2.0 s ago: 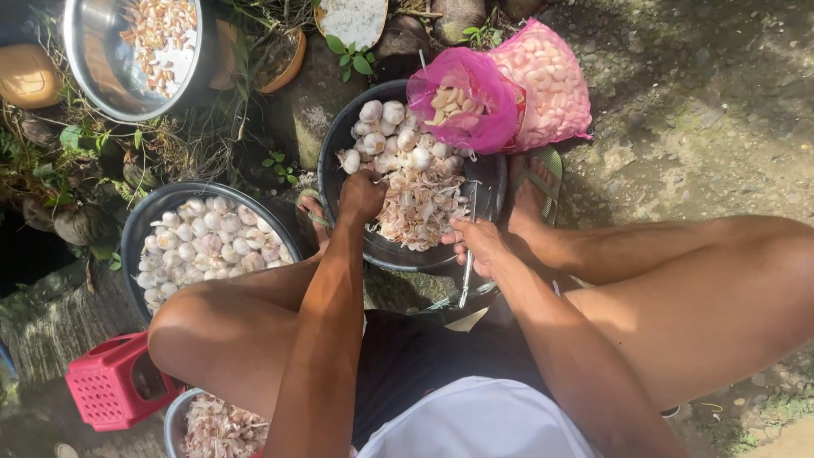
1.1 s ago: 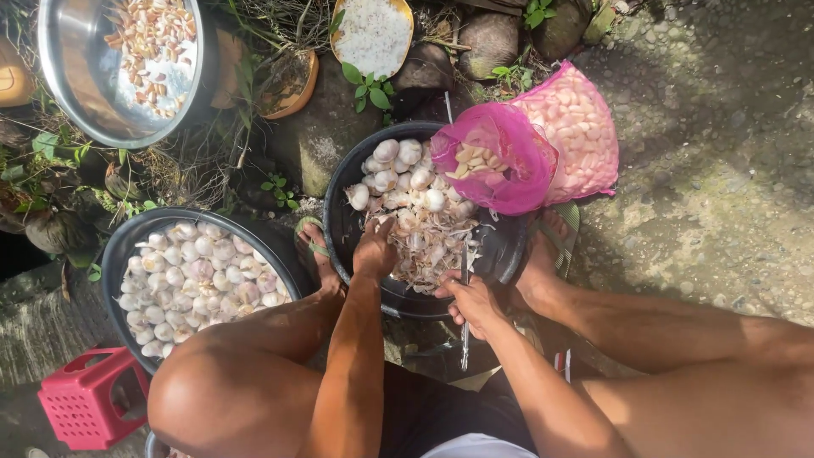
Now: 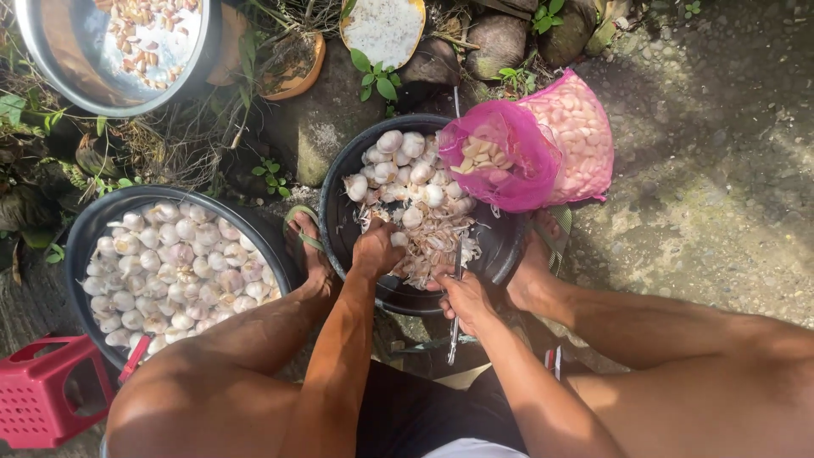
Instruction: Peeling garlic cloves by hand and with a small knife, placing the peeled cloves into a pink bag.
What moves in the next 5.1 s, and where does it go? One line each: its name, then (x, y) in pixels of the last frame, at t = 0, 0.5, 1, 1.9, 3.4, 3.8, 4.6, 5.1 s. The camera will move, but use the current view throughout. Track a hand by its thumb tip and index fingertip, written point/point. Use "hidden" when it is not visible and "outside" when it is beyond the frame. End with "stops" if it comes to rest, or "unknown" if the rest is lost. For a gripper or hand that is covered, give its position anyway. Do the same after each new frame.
small steel knife: (457, 295) (490, 251) hidden hidden (477, 218) (492, 215) (511, 227) (551, 222)
white garlic bulb: (398, 239) (451, 251) (439, 260) (443, 238) (439, 227) (446, 224) (468, 215) (496, 244)
left hand: (400, 251)/(397, 235) (424, 285)/(443, 233) (440, 298)/(436, 233) (427, 242)/(440, 244) (428, 215)/(428, 224) (436, 218)/(434, 224) (491, 209)/(480, 205) (478, 211)/(483, 219)
right hand: (437, 274)/(439, 271) (458, 261)/(460, 232) (447, 270)/(442, 236) (462, 251)/(446, 240) (447, 220)/(431, 214) (477, 203)/(455, 200) (496, 212)/(474, 204) (527, 217)/(496, 206)

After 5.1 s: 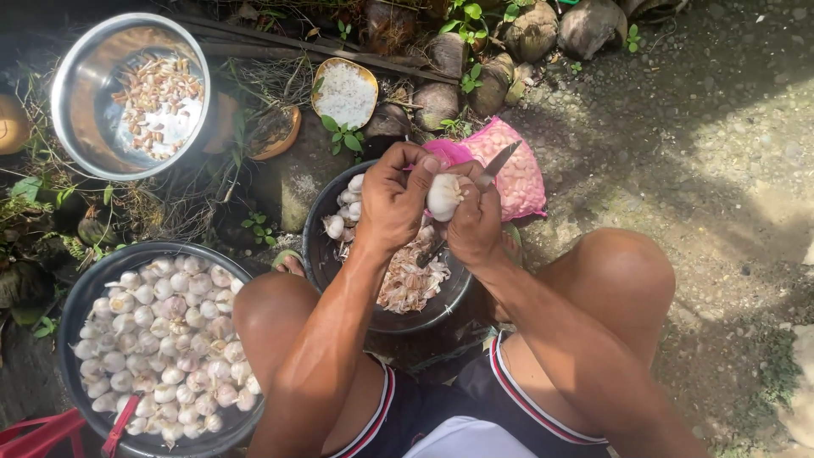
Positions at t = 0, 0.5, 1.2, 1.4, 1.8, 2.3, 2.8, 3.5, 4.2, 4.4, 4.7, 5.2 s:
small steel knife: (482, 181) (443, 189) (467, 161) (457, 176) (456, 192) (434, 209) (419, 209) (419, 217) (417, 228) (418, 224) (425, 232) (430, 221)
white garlic bulb: (446, 196) (414, 180) (423, 171) (402, 167) (337, 198) (392, 200) (390, 200) (397, 205) (405, 219) stops
left hand: (427, 165)/(432, 172) (421, 163)/(418, 170) (400, 150)/(419, 154) (377, 147)/(402, 138) (357, 193)/(351, 157) (381, 200)/(395, 194) (388, 201)/(396, 185) (397, 210)/(411, 209) (402, 226)/(418, 219) (405, 226)/(422, 200) (405, 228)/(421, 224) (411, 225)/(424, 221)
right hand: (466, 180)/(444, 177) (428, 170)/(412, 161) (456, 143)/(438, 138) (439, 147)/(423, 140) (426, 170)/(422, 166) (437, 191)/(408, 186) (416, 217)/(398, 182) (414, 221)/(408, 204) (414, 235)/(407, 219) (416, 228)/(411, 215) (428, 228)/(422, 224) (421, 228)/(415, 218)

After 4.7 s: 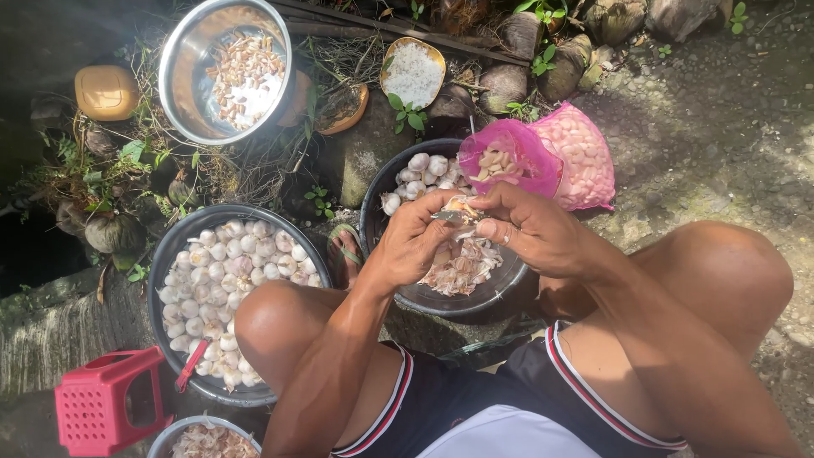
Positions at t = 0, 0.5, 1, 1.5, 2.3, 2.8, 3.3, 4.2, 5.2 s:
small steel knife: (476, 223) (482, 212) (504, 220) (518, 226) (486, 200) (507, 229) (508, 208) (519, 214) (523, 211)
white garlic bulb: (460, 209) (460, 207) (464, 199) (457, 208) (446, 189) (451, 194) (447, 216) (460, 221) (444, 207)
garlic clove: hidden hidden hidden hidden hidden hidden (476, 197) (487, 209) (484, 201)
left hand: (456, 217)/(472, 214) (462, 214)/(476, 211) (459, 199)/(472, 181) (460, 217)/(460, 197) (441, 181)/(448, 193) (459, 189)/(459, 181) (473, 227)/(461, 208) (473, 221)/(480, 208) (459, 217)/(471, 207)
right hand: (480, 219)/(474, 214) (472, 218)/(467, 208) (495, 192)/(488, 190) (495, 186)/(487, 181) (476, 207)/(466, 181) (493, 193)/(478, 177) (470, 203)/(478, 203) (491, 193)/(495, 193) (489, 198)/(494, 197)

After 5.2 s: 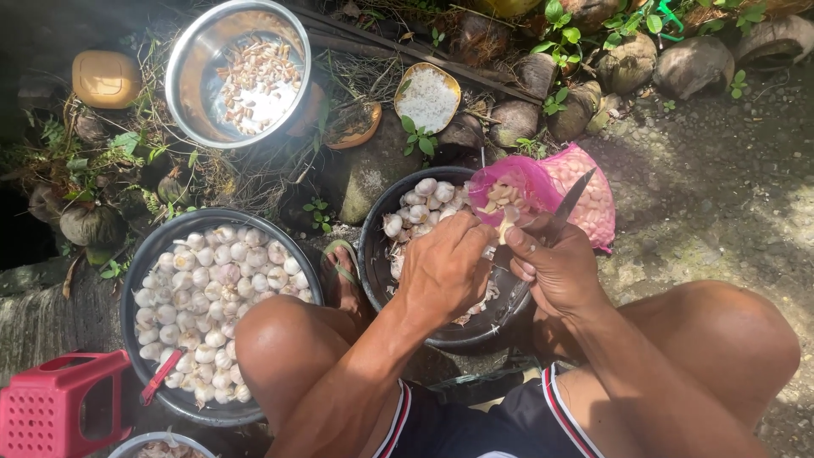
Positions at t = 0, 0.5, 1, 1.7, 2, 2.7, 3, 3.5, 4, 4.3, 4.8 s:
small steel knife: (541, 244) (535, 251) (540, 250) (539, 249) (534, 257) (538, 252) (516, 271) (522, 255) stops
white garlic bulb: (467, 233) (459, 225) (463, 241) (458, 241) (420, 213) (431, 244) (460, 249) (472, 232) (467, 230) (461, 237) hidden
garlic clove: (505, 230) (497, 235) (498, 239) (495, 234) (492, 241) hidden hidden hidden hidden hidden hidden
left hand: (481, 244)/(496, 236) (471, 228)/(468, 223) (489, 239)/(487, 237) (487, 235)/(486, 248) (448, 211)/(446, 213) (432, 262)/(434, 252) (468, 266)/(455, 235) (463, 247)/(460, 222) (486, 232)/(485, 214) (486, 247)/(484, 233) (489, 244)/(493, 236)
right hand: (508, 227)/(513, 227) (500, 229)/(501, 228) (500, 238)/(503, 228) (494, 244)/(502, 228) (490, 253)/(503, 229) (515, 228)/(517, 213) (480, 257)/(484, 244) (497, 252)/(498, 222) (488, 229)/(487, 224) (488, 237)/(488, 233) (497, 222)/(502, 232)

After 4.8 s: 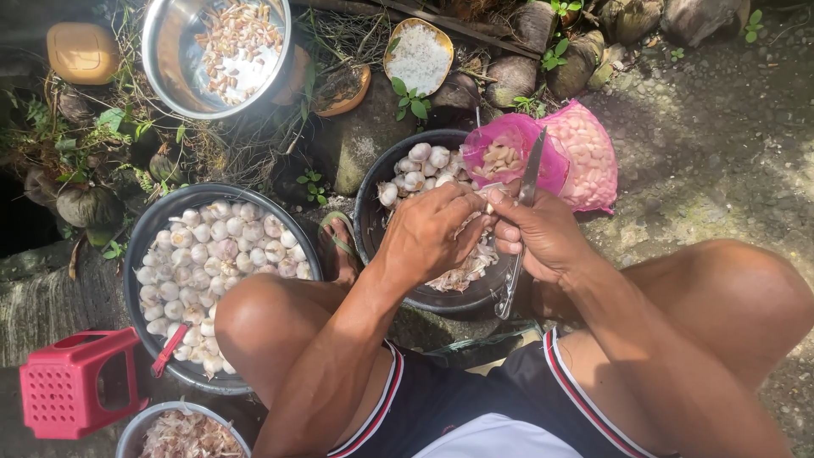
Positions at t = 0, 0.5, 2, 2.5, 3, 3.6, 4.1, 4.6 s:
small steel knife: (523, 221) (531, 207) (537, 220) (538, 224) (540, 221) (547, 214) (550, 200) (508, 183)
left hand: (482, 215)/(487, 207) (479, 203)/(476, 204) (479, 208)/(478, 215) (474, 196)/(481, 211) (479, 213)/(474, 217) (449, 208)/(452, 214) (416, 235)/(420, 231) (423, 242)/(418, 238)
right hand: (491, 192)/(497, 202) (488, 189)/(499, 199) (488, 214)/(511, 172) (492, 211)/(501, 197) (491, 213)/(501, 193) (509, 209)/(498, 190) (529, 185)/(524, 166) (499, 185)/(506, 178)

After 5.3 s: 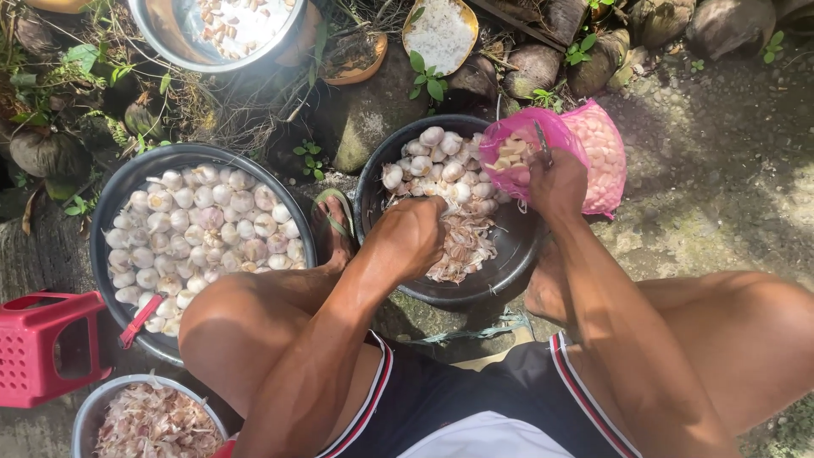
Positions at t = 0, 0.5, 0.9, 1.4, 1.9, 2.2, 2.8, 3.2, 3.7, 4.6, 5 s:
small steel knife: (548, 165) (502, 229) (520, 258) (518, 257) (530, 255) (529, 256) (524, 254) (520, 260) stops
garlic clove: hidden (469, 212) (492, 234) (495, 223) (508, 224) (509, 232) (501, 236) (510, 224) (495, 231) (509, 224) (509, 231)
left hand: (438, 225)/(424, 228) (444, 236)/(454, 227) (488, 241)/(494, 228) (499, 236)/(501, 231) (500, 231)/(496, 234) (503, 222)/(499, 218) (500, 221)/(503, 222) (514, 229)/(511, 214) (494, 206)/(495, 198) (490, 226)/(482, 224) (499, 227)/(495, 213)
right hand: (532, 163)/(535, 164) (478, 218)/(479, 210) (497, 229)/(495, 220) (502, 223)/(499, 217) (508, 223)/(506, 214) (513, 227)/(509, 216) (508, 230)/(505, 217) (515, 232)/(515, 219) (503, 235)/(510, 221) (499, 233)/(507, 235) (496, 236)/(506, 215)

